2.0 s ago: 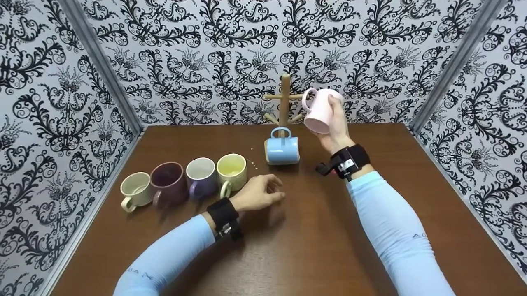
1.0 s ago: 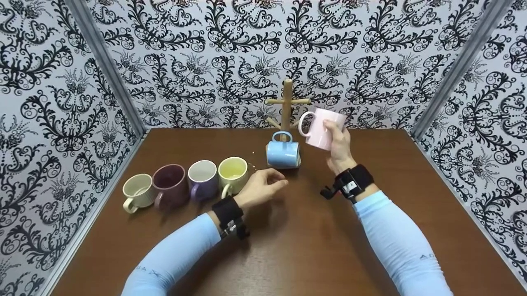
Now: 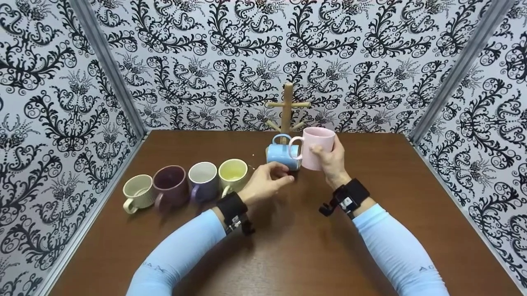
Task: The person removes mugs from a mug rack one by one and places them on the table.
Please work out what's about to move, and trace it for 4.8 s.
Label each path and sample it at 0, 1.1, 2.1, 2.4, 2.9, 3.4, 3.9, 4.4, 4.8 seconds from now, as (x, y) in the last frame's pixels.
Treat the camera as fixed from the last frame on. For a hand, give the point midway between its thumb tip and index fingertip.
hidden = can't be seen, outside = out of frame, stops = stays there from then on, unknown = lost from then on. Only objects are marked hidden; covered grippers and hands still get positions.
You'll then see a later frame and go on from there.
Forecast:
pink mug: (316, 148) (307, 162) (300, 175) (300, 176) (297, 176) (291, 174) (278, 169) (268, 170) (265, 173)
left hand: (292, 177) (291, 167) (283, 184) (284, 185) (285, 187) (283, 190) (274, 185) (267, 184) (267, 187)
right hand: (315, 140) (307, 157) (298, 173) (298, 175) (296, 175) (296, 179) (304, 184) (308, 188) (309, 191)

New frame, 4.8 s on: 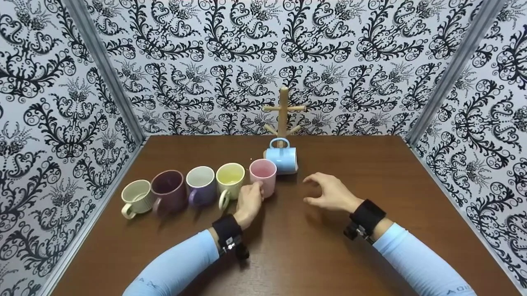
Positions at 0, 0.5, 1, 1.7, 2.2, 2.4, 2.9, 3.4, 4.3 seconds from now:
left hand: (264, 191) (262, 192) (261, 196) (262, 197) (261, 201) (267, 208) (279, 225) (284, 229) (287, 234)
right hand: (306, 193) (306, 194) (304, 195) (302, 190) (304, 182) (307, 178) (301, 172) (294, 167) (293, 161)

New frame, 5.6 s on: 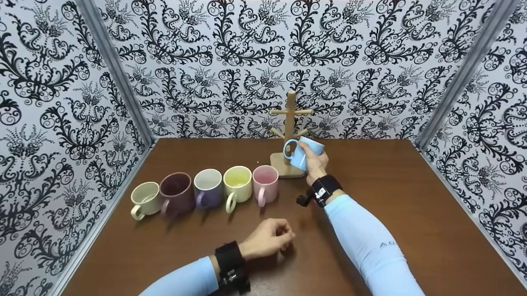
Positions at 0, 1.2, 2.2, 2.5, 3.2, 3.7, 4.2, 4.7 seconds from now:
light blue mug: (306, 154) (307, 153) (312, 155) (315, 157) (317, 165) (320, 169) (320, 174) (317, 184)
left hand: (295, 241) (294, 233) (294, 228) (294, 227) (292, 220) (292, 216) (296, 212) (302, 202)
right hand: (307, 146) (308, 144) (311, 147) (313, 150) (314, 157) (316, 163) (317, 169) (315, 179)

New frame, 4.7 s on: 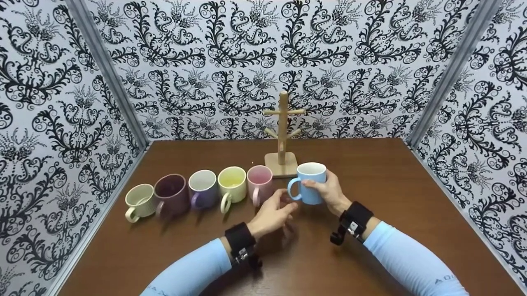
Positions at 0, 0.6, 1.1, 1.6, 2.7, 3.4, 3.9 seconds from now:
light blue mug: (310, 183) (308, 187) (306, 191) (305, 194) (299, 182) (290, 179) (288, 180)
right hand: (308, 178) (304, 184) (302, 188) (300, 192) (311, 184) (321, 186) unknown

